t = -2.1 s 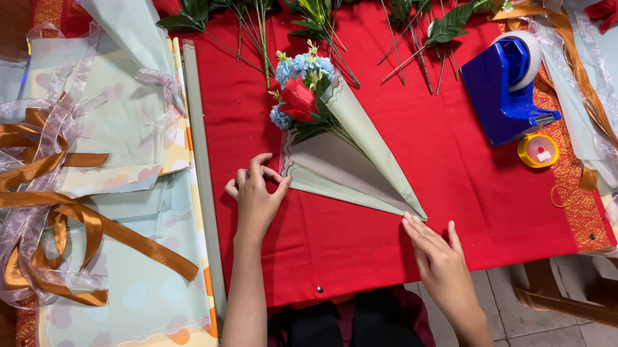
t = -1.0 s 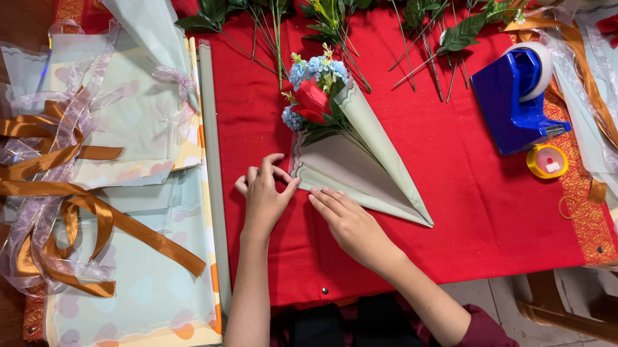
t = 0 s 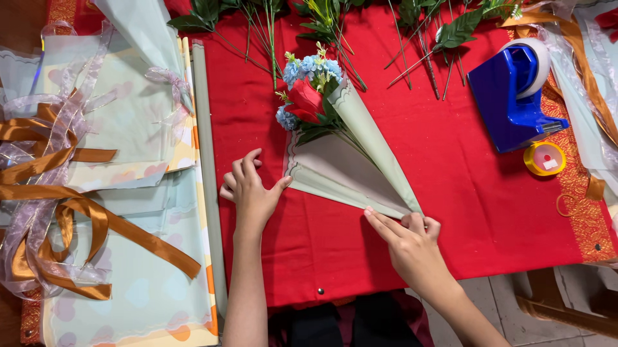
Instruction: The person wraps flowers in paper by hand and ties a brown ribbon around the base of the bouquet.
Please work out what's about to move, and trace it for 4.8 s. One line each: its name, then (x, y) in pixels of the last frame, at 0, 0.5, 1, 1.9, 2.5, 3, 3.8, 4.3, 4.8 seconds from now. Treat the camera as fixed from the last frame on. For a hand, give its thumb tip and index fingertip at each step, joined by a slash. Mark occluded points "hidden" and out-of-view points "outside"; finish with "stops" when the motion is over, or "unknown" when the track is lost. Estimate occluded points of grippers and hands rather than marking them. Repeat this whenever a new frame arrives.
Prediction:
flower bouquet in pale green paper cone: (344, 151) (345, 152) (345, 151) (348, 150) (348, 147) (353, 133) stops
left hand: (290, 179)/(261, 154) (291, 179)/(263, 155) (292, 179)/(265, 154) (307, 198)/(308, 168) (290, 172)/(300, 164) (328, 124)/(325, 123) (348, 109)/(344, 105) (345, 109)/(344, 106) (344, 111)/(339, 109)
right hand: (404, 232)/(368, 211) (453, 258)/(417, 230) (436, 250)/(426, 227) (413, 230)/(416, 221) (399, 226)/(401, 194) (399, 220)/(398, 195) (400, 215)/(398, 193) stops

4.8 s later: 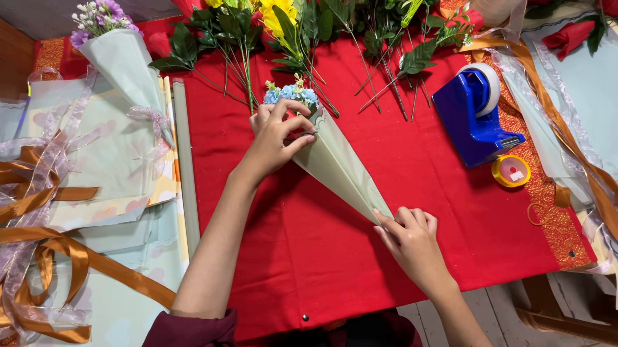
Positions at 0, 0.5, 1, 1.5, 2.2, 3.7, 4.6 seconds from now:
flower bouquet in pale green paper cone: (328, 154) (328, 155) (328, 157) (327, 155) (327, 157) (315, 172) (310, 165)
left hand: (315, 137)/(311, 136) (317, 135)/(313, 134) (310, 139)/(300, 129) (312, 137)/(297, 125) (310, 137)/(294, 126) (302, 146)/(287, 134) (368, 267)/(344, 256)
right hand: (378, 231)/(375, 213) (380, 230)/(376, 212) (389, 227)/(390, 223) (392, 221)/(392, 219) (389, 230)/(392, 224) (309, 155)/(311, 156) (310, 151)/(311, 156)

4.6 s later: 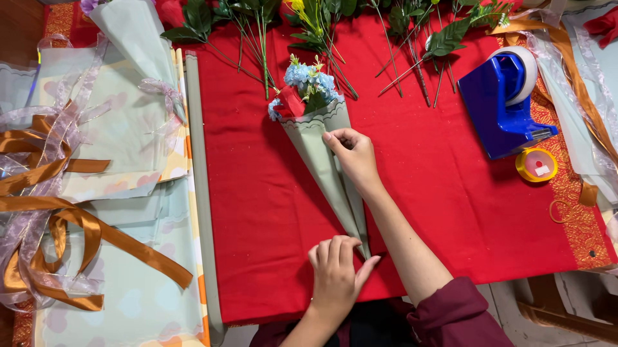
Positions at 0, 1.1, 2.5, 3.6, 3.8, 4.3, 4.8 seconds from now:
piece of clear tape: hidden hidden hidden hidden hidden (531, 118) (546, 137)
left hand: (380, 257)/(356, 245) (329, 260)/(326, 263) (316, 266)/(320, 237) (310, 263)/(321, 237) stops
right hand: (326, 135)/(327, 140) (326, 134)/(327, 139) (329, 133)/(331, 137) (582, 115)/(577, 109) (556, 118)/(546, 121) (539, 121)/(542, 120) (556, 139)/(558, 140)

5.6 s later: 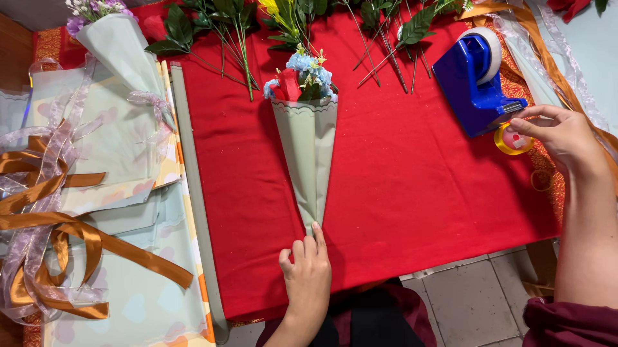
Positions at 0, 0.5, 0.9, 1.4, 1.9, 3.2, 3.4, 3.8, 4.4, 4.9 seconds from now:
piece of clear tape: (511, 118) (511, 119) (508, 121) (497, 151) (429, 180) (316, 217) (317, 216) (316, 217) stops
right hand: (511, 121)/(518, 116) (513, 123)/(518, 119) (515, 130)/(519, 122) (502, 155)/(499, 147) (441, 180)/(435, 191) (327, 213)/(321, 207) (338, 209)/(324, 209) (319, 217)/(321, 210) (314, 216)/(317, 210) (314, 218)/(306, 200)

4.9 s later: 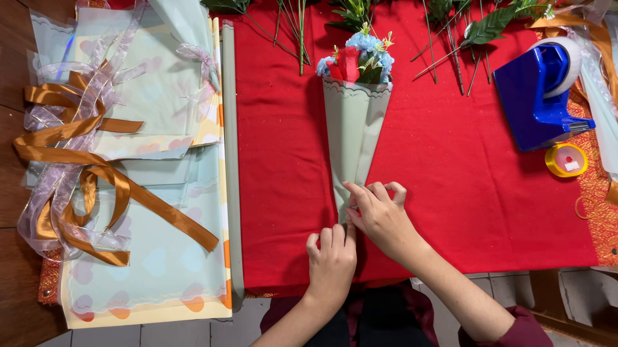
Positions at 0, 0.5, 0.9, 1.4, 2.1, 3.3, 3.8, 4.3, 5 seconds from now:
flower bouquet in pale green paper cone: (353, 124) (354, 124) (352, 124) (352, 125) (350, 128) (349, 126) (359, 122) (361, 124) (368, 135)
left hand: (340, 234)/(349, 221) (334, 235)/(347, 216) (332, 237)/(347, 216) (337, 235)/(346, 221) (339, 246)/(343, 227) (337, 249)/(341, 254) (362, 244)/(365, 255) (380, 250)/(374, 254) (348, 122)/(357, 116)
right hand: (349, 205)/(347, 185) (360, 205)/(364, 176) (368, 216)/(357, 207) (372, 223)/(349, 213) (334, 86)/(328, 86) (318, 82)/(335, 76) (384, 160)/(384, 161) (373, 229)/(374, 204) (372, 253)/(375, 230)

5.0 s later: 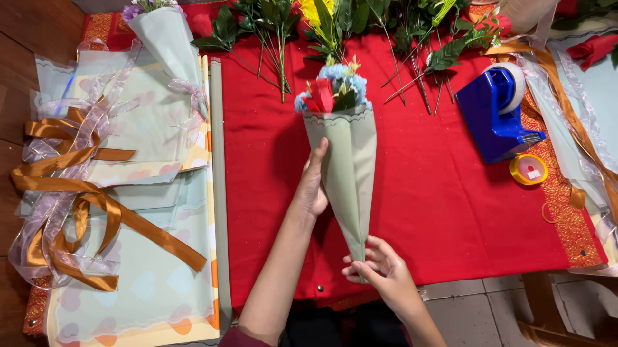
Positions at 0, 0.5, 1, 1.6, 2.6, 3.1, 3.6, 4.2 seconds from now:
flower bouquet in pale green paper cone: (345, 152) (359, 92) (348, 112) (388, 117) (336, 155) stops
left hand: (324, 141)/(335, 135) (357, 122)/(332, 64) (239, 65)/(314, 39) outside (291, 108)/(297, 105) (271, 58)/(274, 62) (327, 130)/(309, 116) (318, 134)/(305, 134)
right hand: (356, 263)/(358, 241) (361, 216)/(358, 207) (366, 233)/(363, 225) (366, 218)/(367, 210) (391, 265)/(391, 255) (384, 258)/(385, 246) (374, 263)/(379, 252) (378, 264)/(382, 254)

